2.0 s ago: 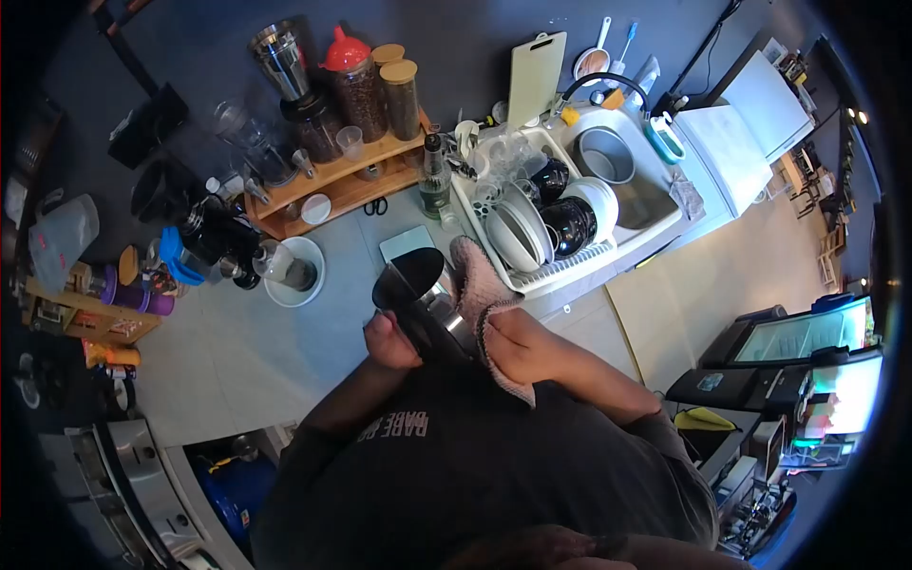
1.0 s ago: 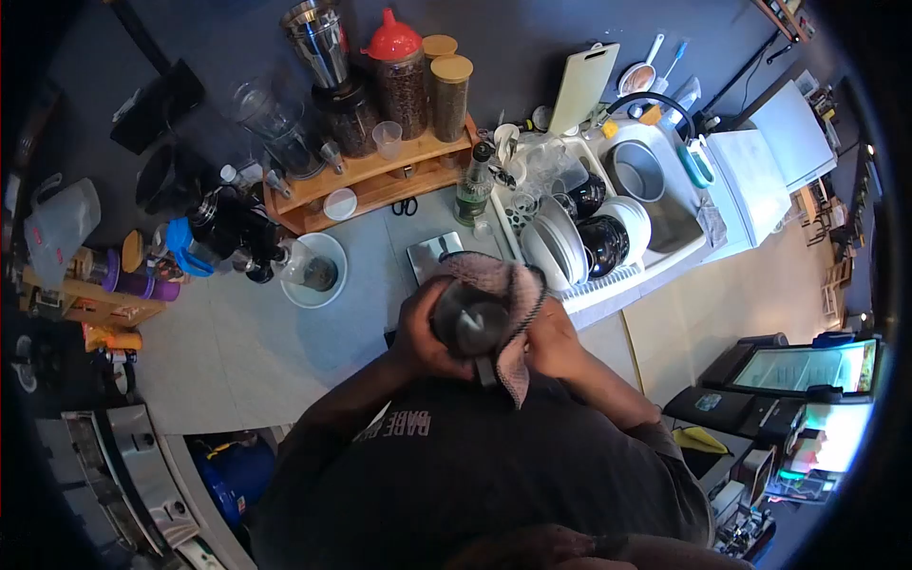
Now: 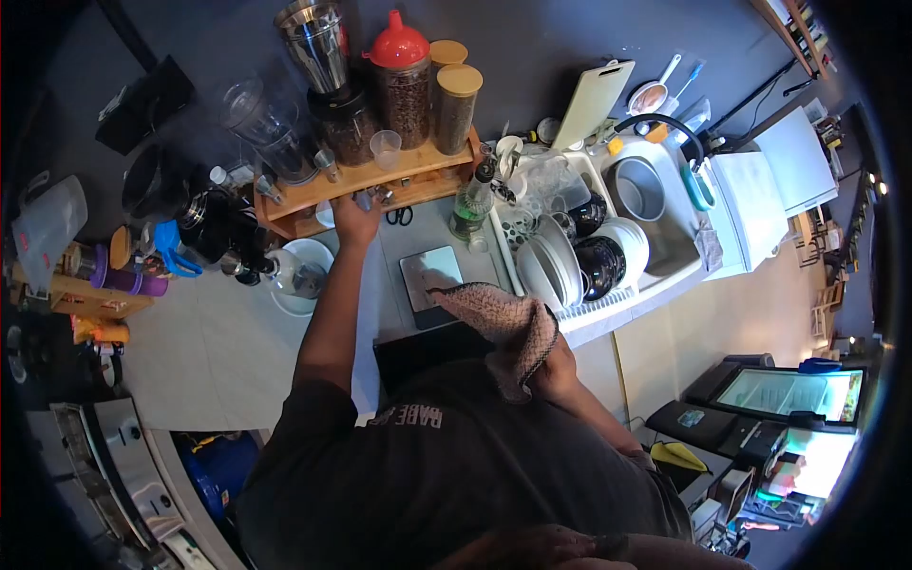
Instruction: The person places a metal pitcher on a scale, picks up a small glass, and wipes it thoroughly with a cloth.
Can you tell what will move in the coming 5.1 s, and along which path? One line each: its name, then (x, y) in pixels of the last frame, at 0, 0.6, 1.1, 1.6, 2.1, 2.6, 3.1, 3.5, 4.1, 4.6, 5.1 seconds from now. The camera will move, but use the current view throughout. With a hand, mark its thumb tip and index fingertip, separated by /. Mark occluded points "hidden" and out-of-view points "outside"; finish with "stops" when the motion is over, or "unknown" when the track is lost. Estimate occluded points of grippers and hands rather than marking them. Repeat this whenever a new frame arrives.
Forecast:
pink textured cloth: (509, 328) (509, 332) (505, 340) (505, 334) (504, 331) (513, 339) (518, 349) (527, 366) (526, 371) stops
small clear glass: hidden hidden hidden hidden hidden hidden hidden (348, 222) (374, 261) (379, 266) (378, 268)
small clear glass: hidden hidden hidden hidden hidden hidden hidden (326, 218) (352, 258) stops
left hand: (376, 199)/(351, 179) (363, 193)/(356, 186) (348, 198)/(337, 187) (349, 179)/(327, 165) (347, 175)/(328, 161) (348, 175)/(334, 159) (348, 194)/(337, 187) (364, 231)/(357, 228) (387, 280)/(379, 279) (387, 290)/(377, 274) (347, 219)/(329, 225)
right hand: (524, 346)/(512, 312) (536, 340)/(511, 314) (527, 350)/(506, 321) (530, 336)/(509, 315) (532, 332)/(505, 312) (544, 340)/(515, 317) (550, 351)/(522, 330) (560, 364)/(530, 344) stops

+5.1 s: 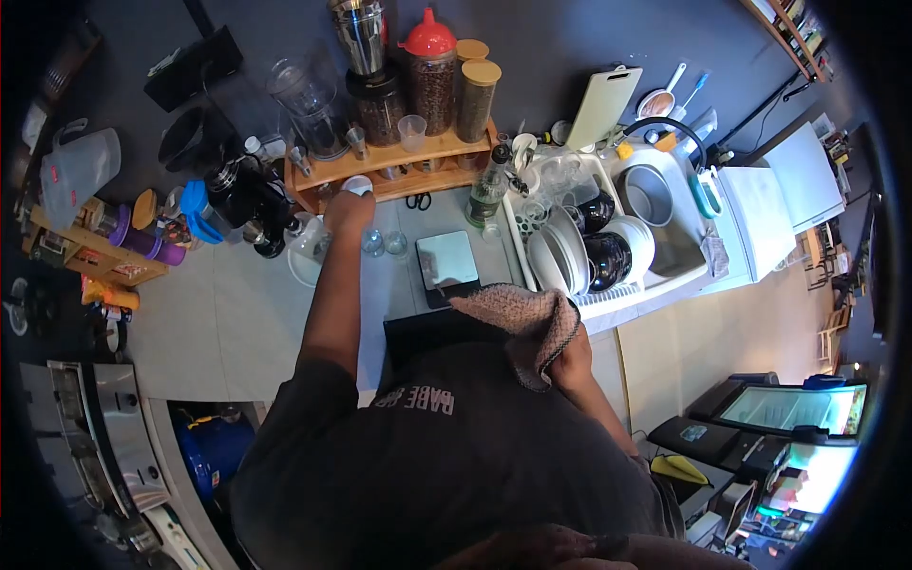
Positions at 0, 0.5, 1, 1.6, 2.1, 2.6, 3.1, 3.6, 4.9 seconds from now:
pink textured cloth: (529, 323) (533, 321) (525, 316) (599, 355) (645, 399) (669, 421) (605, 495) outside outside
small clear glass: (396, 242) (396, 242) (396, 242) (401, 245) (406, 247) outside outside outside outside
left hand: (371, 193)/(353, 199) (355, 176)/(345, 188) (352, 166)/(337, 171) (407, 239)/(383, 217) (409, 256)/(398, 232) outside unknown
right hand: (562, 323)/(537, 302) (564, 324)/(542, 295) (558, 315)/(531, 293) (629, 370)/(617, 317) (634, 397)/(657, 363) (635, 424)/(629, 413) (610, 495)/(594, 493) outside outside

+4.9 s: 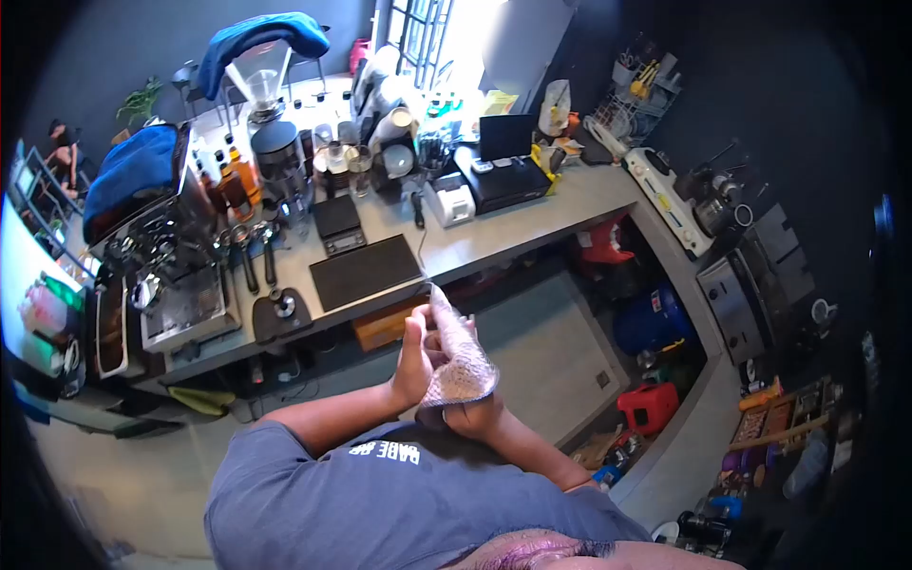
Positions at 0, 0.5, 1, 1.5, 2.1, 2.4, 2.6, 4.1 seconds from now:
pink textured cloth: (459, 363) (355, 429) (197, 441) (191, 410) (303, 277) (325, 274) (309, 273) (320, 300)
small clear glass: (433, 346) (297, 458) (198, 459) (119, 446) (254, 276) (276, 251) (268, 249) hidden
left hand: (399, 318)/(448, 312) (319, 415)/(339, 379) (170, 413)/(189, 419) (161, 412)/(176, 410) (269, 283)/(293, 283) (278, 276)/(296, 274) (268, 278)/(287, 276) (310, 288)/(294, 273)
right hand: (434, 387)/(435, 350) (362, 453)/(344, 444) (207, 446)/(183, 433) (189, 412)/(184, 386) (297, 302)/(339, 230) (331, 275)/(331, 262) (320, 284)/(320, 273) (334, 303)/(341, 292)

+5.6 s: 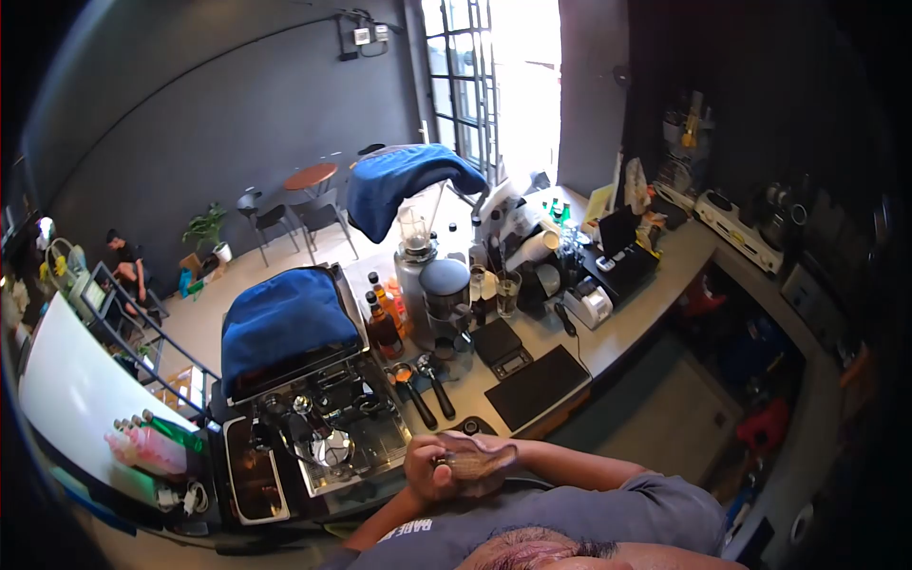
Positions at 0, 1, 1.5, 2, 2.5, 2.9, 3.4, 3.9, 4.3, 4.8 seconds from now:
pink textured cloth: (479, 462) (558, 545) outside outside outside outside (589, 515) (591, 476) (659, 434) (736, 406)
small clear glass: (455, 462) (530, 536) hidden hidden hidden hidden hidden hidden hidden hidden
left hand: (446, 461)/(444, 447) (520, 517)/(531, 515) outside outside outside (598, 539)/(636, 524) (584, 513)/(591, 492) (572, 473)/(590, 452) (639, 443)/(648, 410) (722, 418)/(727, 399)
right hand: (456, 463)/(452, 459) (549, 567)/(550, 548) outside outside outside outside/(658, 548) (591, 506)/(604, 500) (590, 477)/(616, 439) (664, 439)/(687, 400) (734, 429)/(742, 403)

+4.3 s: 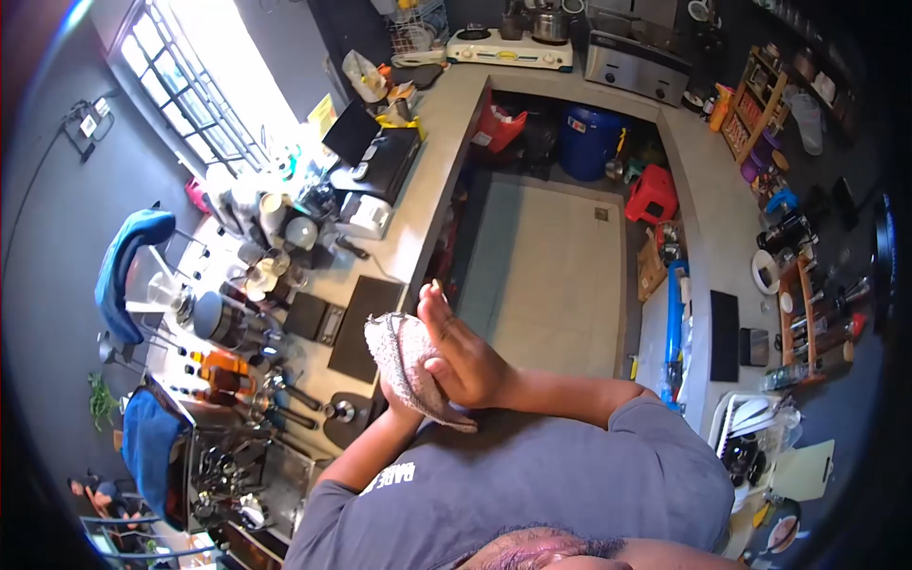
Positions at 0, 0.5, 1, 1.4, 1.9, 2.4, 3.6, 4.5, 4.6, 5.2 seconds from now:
pink textured cloth: (409, 368) (535, 253) (579, 227) (502, 235) (388, 331) (274, 441) (249, 333) (278, 313) stops
small clear glass: hidden hidden hidden hidden hidden hidden (254, 349) (270, 332) (258, 323) (270, 326)
left hand: (447, 352)/(429, 315) (537, 265)/(538, 236) (579, 266)/(586, 238) (512, 249)/(515, 226) (395, 338)/(391, 300) (320, 424)/(292, 399) (248, 349)/(249, 340) (250, 349)/(257, 336) (242, 337)/(247, 331) (249, 338)/(258, 335)
right hand: (429, 364)/(422, 309) (553, 278)/(542, 244) (600, 226)/(598, 192) (525, 245)/(514, 208) (420, 319)/(386, 281) (276, 425)/(252, 385) (242, 329)/(237, 330) (278, 313)/(283, 314) (282, 314)/(281, 315) (296, 318)/(290, 316)

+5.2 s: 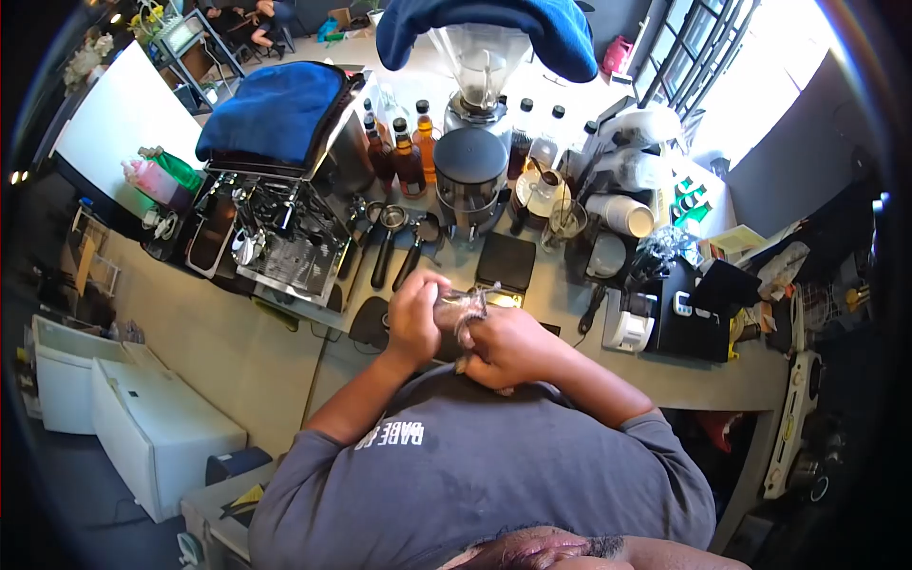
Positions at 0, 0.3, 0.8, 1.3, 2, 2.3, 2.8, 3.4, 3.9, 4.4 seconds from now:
pink textured cloth: (466, 321) (478, 349) (471, 338) (469, 358) (476, 373) (474, 338) (485, 370) (503, 364) (416, 404) (288, 422)
small clear glass: (456, 312) (450, 315) (446, 335) (455, 359) (456, 372) (468, 366) (479, 362) (497, 351) hidden hidden
left hand: (431, 284)/(444, 286) (418, 285)/(445, 292) (436, 318)/(458, 314) (446, 338)/(460, 330) (453, 358)/(447, 334) (461, 353)/(456, 331) (460, 352)/(469, 326) (488, 321)/(497, 320) (393, 366)/(409, 353) (297, 401)/(309, 388)
right hand: (469, 364)/(473, 345) (511, 351)/(475, 346) (494, 348)/(488, 314) (479, 359)/(485, 337) (463, 377)/(466, 355) (468, 364)/(468, 341) (472, 376)/(479, 354) (502, 359)/(511, 331) (412, 418)/(407, 402) (288, 440)/(280, 425)

